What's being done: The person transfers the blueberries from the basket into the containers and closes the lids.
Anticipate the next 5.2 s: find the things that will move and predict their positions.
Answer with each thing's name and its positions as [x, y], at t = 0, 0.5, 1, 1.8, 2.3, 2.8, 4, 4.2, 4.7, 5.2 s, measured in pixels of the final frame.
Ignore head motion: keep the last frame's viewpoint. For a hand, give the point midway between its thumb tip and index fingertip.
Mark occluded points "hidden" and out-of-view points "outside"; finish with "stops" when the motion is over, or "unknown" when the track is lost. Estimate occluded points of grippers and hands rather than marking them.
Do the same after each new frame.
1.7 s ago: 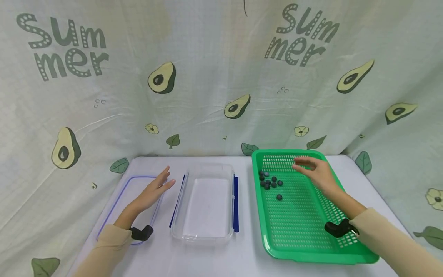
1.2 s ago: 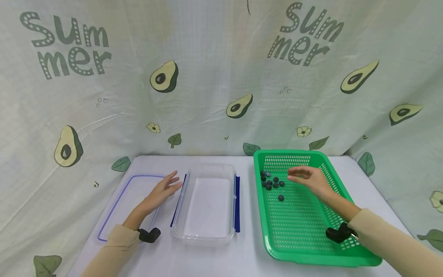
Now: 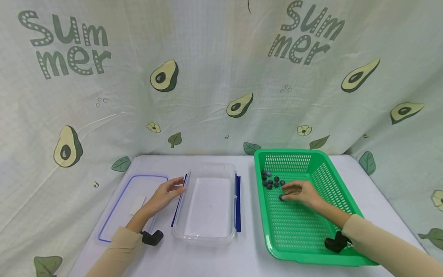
dark blueberry: [281, 198] [281, 198] [281, 196] [280, 195] [276, 182] [279, 166] [254, 149] [247, 148] [234, 148] [220, 153]
right hand: [286, 195] [285, 197] [283, 199] [284, 197] [281, 185] [282, 168] [256, 151] [248, 150] [235, 150] [221, 154]

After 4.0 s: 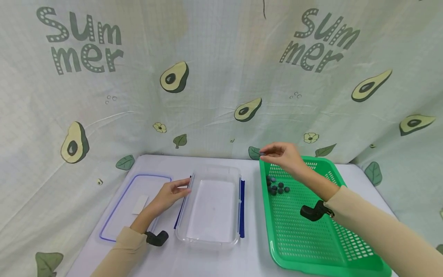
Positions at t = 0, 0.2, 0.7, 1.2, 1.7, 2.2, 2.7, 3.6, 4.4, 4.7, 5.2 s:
dark blueberry: [262, 154] [255, 153] [241, 153] [227, 156] [220, 158] [215, 160] [208, 168] [203, 167] [201, 172] [201, 175] [200, 184]
right hand: [264, 156] [256, 155] [242, 155] [228, 158] [219, 161] [215, 163] [207, 171] [202, 171] [200, 175] [200, 177] [201, 172]

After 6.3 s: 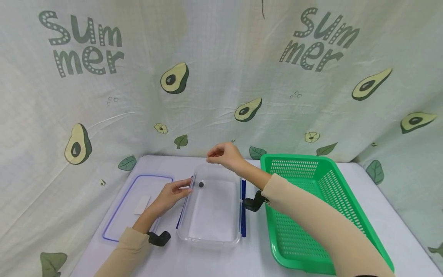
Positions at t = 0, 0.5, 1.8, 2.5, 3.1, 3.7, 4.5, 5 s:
right hand: [208, 159] [225, 154] [282, 157] [291, 175] [291, 183] [292, 187] [291, 190] [294, 182]

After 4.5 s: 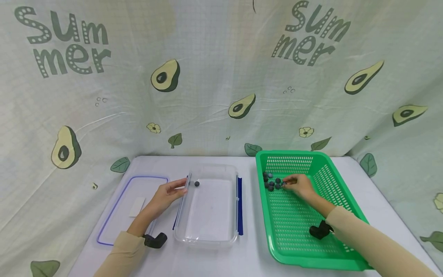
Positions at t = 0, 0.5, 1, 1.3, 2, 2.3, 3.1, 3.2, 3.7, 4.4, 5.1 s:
dark blueberry: [284, 184] [287, 177] [288, 166] [289, 159] [282, 152] [275, 144] [248, 138] [244, 138] [227, 141] [209, 151] [199, 161]
right hand: [287, 186] [289, 179] [291, 167] [292, 161] [285, 153] [278, 145] [250, 138] [247, 139] [229, 144] [212, 154] [201, 165]

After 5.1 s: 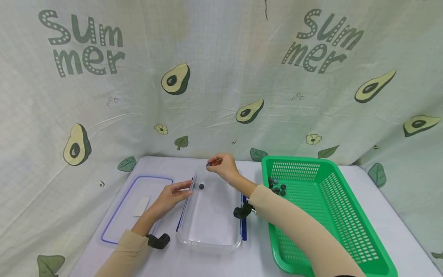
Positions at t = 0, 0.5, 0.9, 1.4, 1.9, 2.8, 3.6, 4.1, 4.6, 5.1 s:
dark blueberry: [208, 164] [206, 168] [204, 177] [233, 245] stops
right hand: [207, 167] [205, 171] [205, 172] [206, 170] [214, 160] [247, 147] [282, 155] [290, 167] [290, 175] [290, 182]

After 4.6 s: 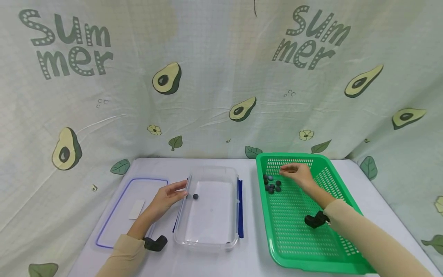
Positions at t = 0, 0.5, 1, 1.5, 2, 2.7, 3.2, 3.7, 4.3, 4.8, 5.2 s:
dark blueberry: [278, 183] [278, 183] [278, 183] [279, 184] [280, 182] [284, 176] [287, 167] [290, 161] [289, 154] [281, 149] [272, 145]
right hand: [283, 172] [284, 179] [281, 183] [281, 184] [282, 182] [286, 178] [289, 169] [294, 161] [293, 154] [285, 149] [276, 145]

